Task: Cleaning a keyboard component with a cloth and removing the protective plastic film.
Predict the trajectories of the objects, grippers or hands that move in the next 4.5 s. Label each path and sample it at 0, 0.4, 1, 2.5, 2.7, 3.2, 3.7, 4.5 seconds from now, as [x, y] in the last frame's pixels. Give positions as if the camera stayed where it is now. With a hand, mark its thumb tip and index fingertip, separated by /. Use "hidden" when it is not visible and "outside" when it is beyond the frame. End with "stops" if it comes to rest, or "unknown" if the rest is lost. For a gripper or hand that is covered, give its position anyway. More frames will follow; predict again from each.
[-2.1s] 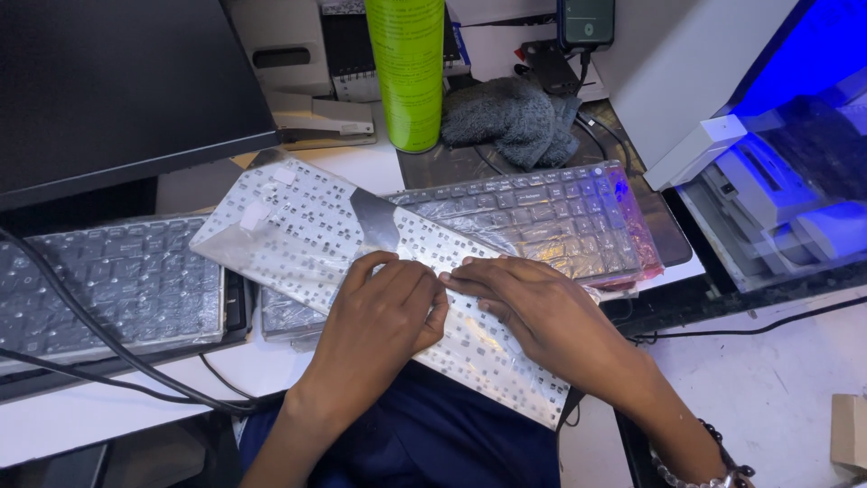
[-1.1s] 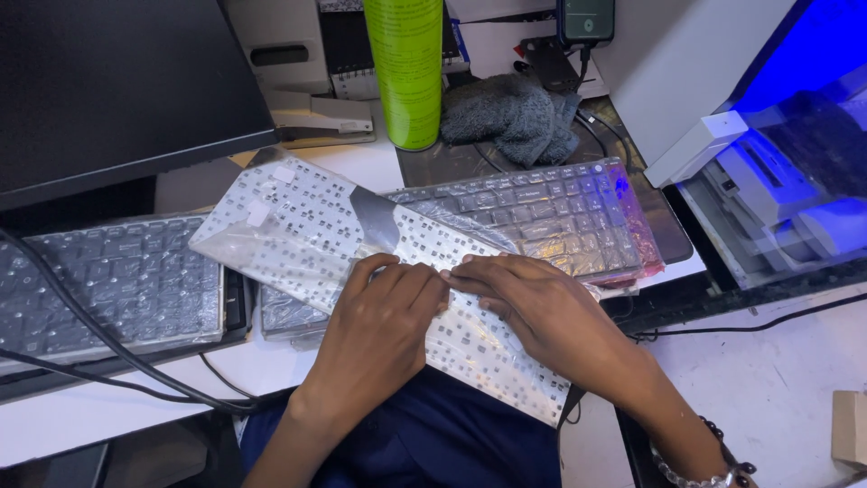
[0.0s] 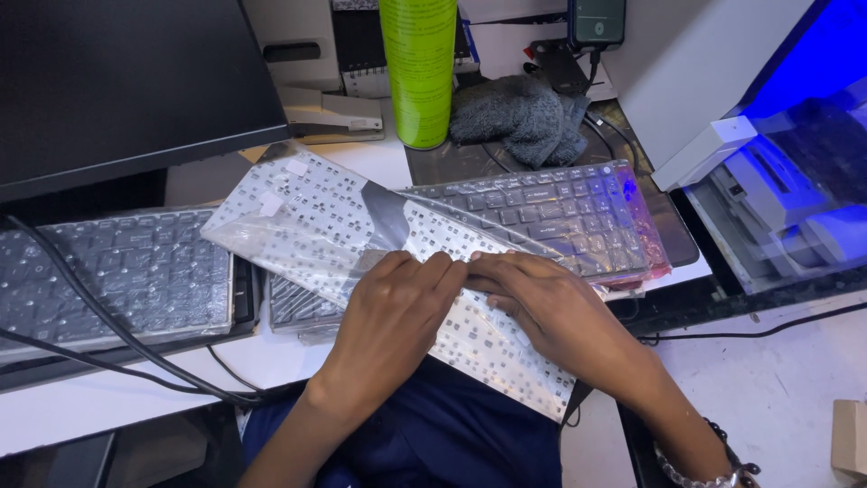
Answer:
silver-backed laptop keyboard in clear plastic sleeve: [409, 274] [408, 273] [405, 273] [400, 270] [400, 270] [401, 269] [390, 269] [390, 266]
left hand: [417, 279]/[450, 285] [423, 279]/[456, 272] [450, 298]/[446, 289] [446, 260]/[442, 267] [446, 259]/[441, 266] [443, 251]/[442, 261] [440, 270]/[422, 262] [428, 282]/[422, 270]
right hand: [497, 299]/[469, 267] [489, 300]/[471, 264] [496, 300]/[468, 262] [485, 295]/[459, 260] [486, 293]/[460, 258] [486, 290]/[460, 255] [445, 285]/[442, 274] [453, 275]/[448, 283]

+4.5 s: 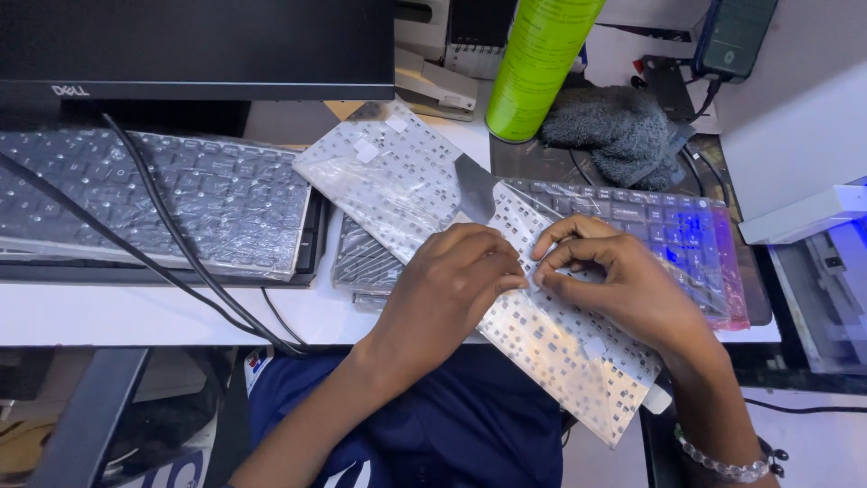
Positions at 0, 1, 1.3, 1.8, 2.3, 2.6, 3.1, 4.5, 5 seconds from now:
left hand: [521, 284]/[518, 270] [525, 290]/[515, 296] [524, 288]/[517, 292] [522, 292]/[512, 289] [521, 297]/[512, 279] [518, 295]/[509, 289] [511, 297]/[505, 294] [587, 363]/[570, 322] [625, 371]/[565, 338]
right hand: [542, 281]/[534, 288] [529, 282]/[528, 291] [529, 280]/[529, 293] [531, 279]/[526, 287] [532, 276]/[529, 289] [534, 276]/[530, 288] [536, 273]/[536, 288] [587, 299]/[576, 295] [619, 329]/[624, 301]

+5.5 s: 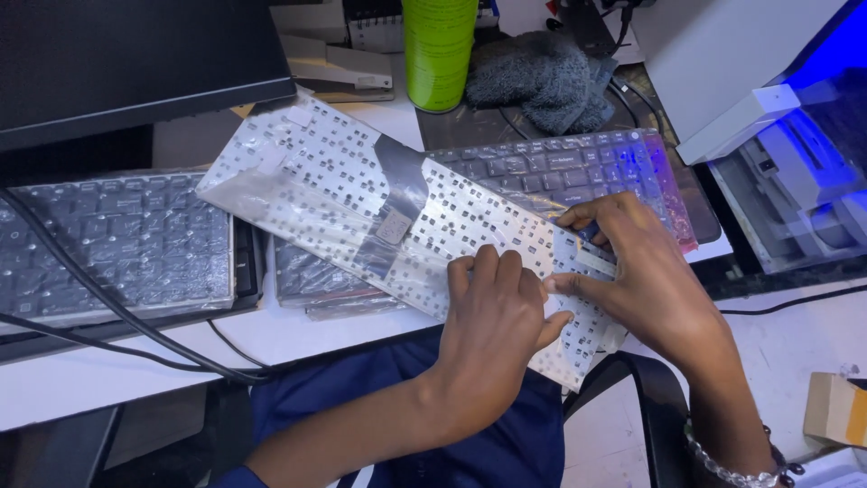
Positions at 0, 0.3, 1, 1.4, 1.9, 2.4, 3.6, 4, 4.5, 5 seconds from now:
left hand: [567, 310]/[521, 304] [566, 311]/[523, 305] [567, 312]/[525, 302] [543, 327]/[529, 303] [536, 317]/[527, 317] [539, 317]/[530, 317] [536, 311]/[528, 315] [533, 308]/[526, 314] [530, 313]/[527, 315] [551, 307]/[533, 290]
right hand: [551, 285]/[565, 227] [552, 286]/[562, 231] [550, 283]/[560, 231] [550, 289]/[562, 229] [565, 330]/[564, 314] [552, 322]/[564, 315] [555, 316]/[563, 307] [561, 306]/[567, 305] [556, 312]/[563, 305] [584, 305]/[574, 291]

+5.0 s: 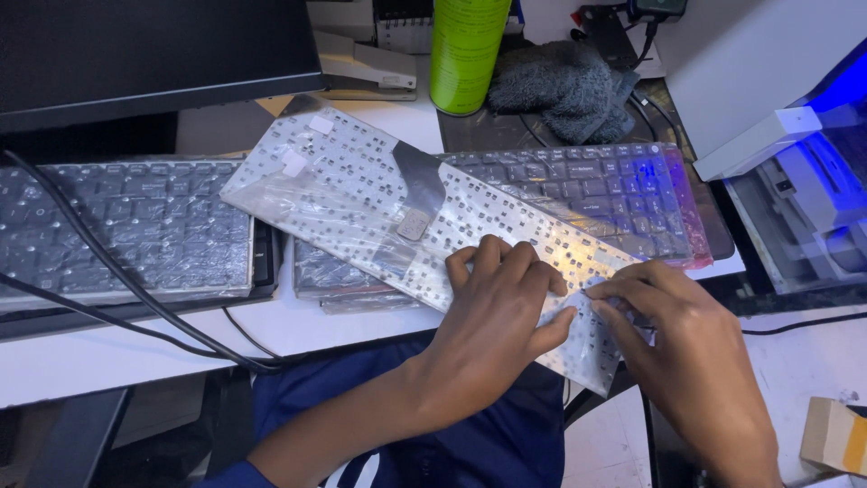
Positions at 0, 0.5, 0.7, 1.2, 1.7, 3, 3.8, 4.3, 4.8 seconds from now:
silver-backed laptop keyboard in clear plastic sleeve: [444, 235] [441, 239] [438, 242] [424, 269] [387, 279] [386, 272] stops
left hand: [570, 312]/[553, 294] [564, 308]/[546, 305] [563, 308]/[523, 336] [519, 347]/[486, 373] [444, 441]/[424, 407] [438, 424]/[429, 410] [431, 413]/[426, 411] [433, 410]/[424, 407] [434, 415]/[422, 405]
right hand: [603, 313]/[594, 298] [621, 317]/[635, 301] [652, 329]/[685, 290] [544, 374]/[531, 325] [491, 418]/[456, 357] [444, 415]/[426, 350] [435, 411]/[419, 336] stops

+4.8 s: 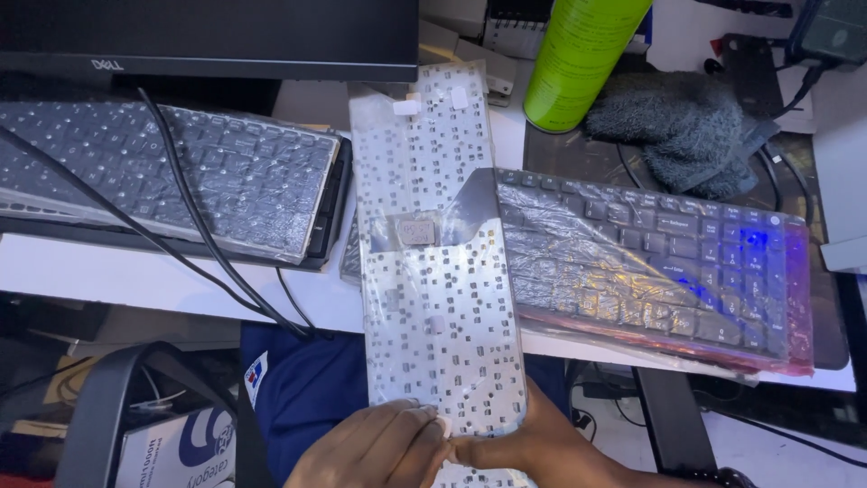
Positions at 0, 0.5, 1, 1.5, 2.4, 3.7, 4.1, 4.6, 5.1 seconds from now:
silver-backed laptop keyboard in clear plastic sleeve: [438, 278] [437, 278] [438, 279] [439, 277] [438, 273] [443, 276] [442, 275] [456, 290] [461, 293]
left hand: [448, 443]/[439, 427] [450, 453]/[447, 433] [452, 433]/[442, 417] [449, 427]/[435, 422] [453, 430]/[443, 410] [400, 454]/[389, 452] [381, 443]/[371, 427] [377, 464]/outside outside
right hand: [450, 439]/[449, 352] [449, 436]/[448, 352] [452, 443]/[443, 366] [453, 431]/[446, 349] [451, 433]/[441, 355] [456, 417]/[447, 346] [467, 409]/[483, 350] [487, 412]/[512, 338] [527, 397]/[562, 330]

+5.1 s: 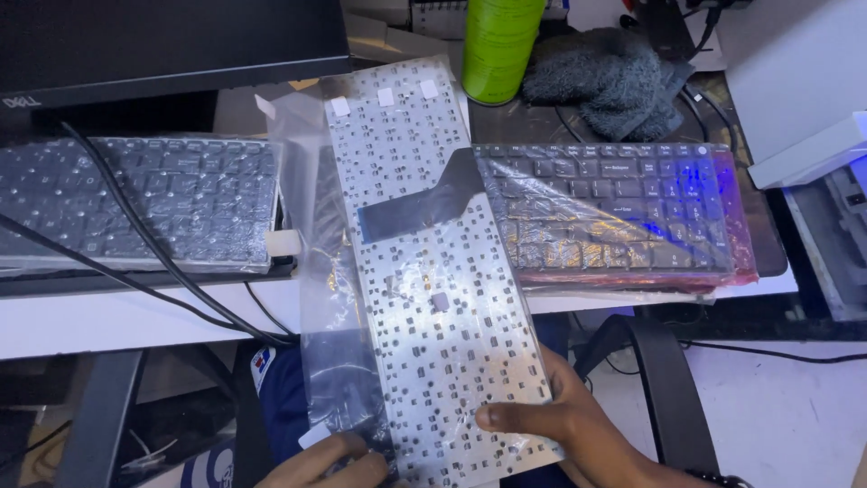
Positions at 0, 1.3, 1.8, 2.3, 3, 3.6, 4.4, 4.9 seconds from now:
silver-backed laptop keyboard in clear plastic sleeve: [431, 264] [569, 261] [575, 244] [530, 259] [543, 271] [555, 272] [552, 271] [549, 276]
left hand: [397, 479]/[397, 480] [327, 285]/[349, 255] [357, 357]/[369, 319] [350, 321]/[360, 312] [349, 343]/[351, 326] [358, 349]/[347, 369] [376, 404]/[388, 368] [358, 412]/[368, 384]
right hand: [506, 342]/[529, 280] [814, 294]/[774, 285] [840, 231]/[816, 209] [647, 279]/[662, 230] [407, 401]/[400, 350] [415, 436]/[388, 383] [422, 443]/[393, 407] [423, 434]/[392, 403]

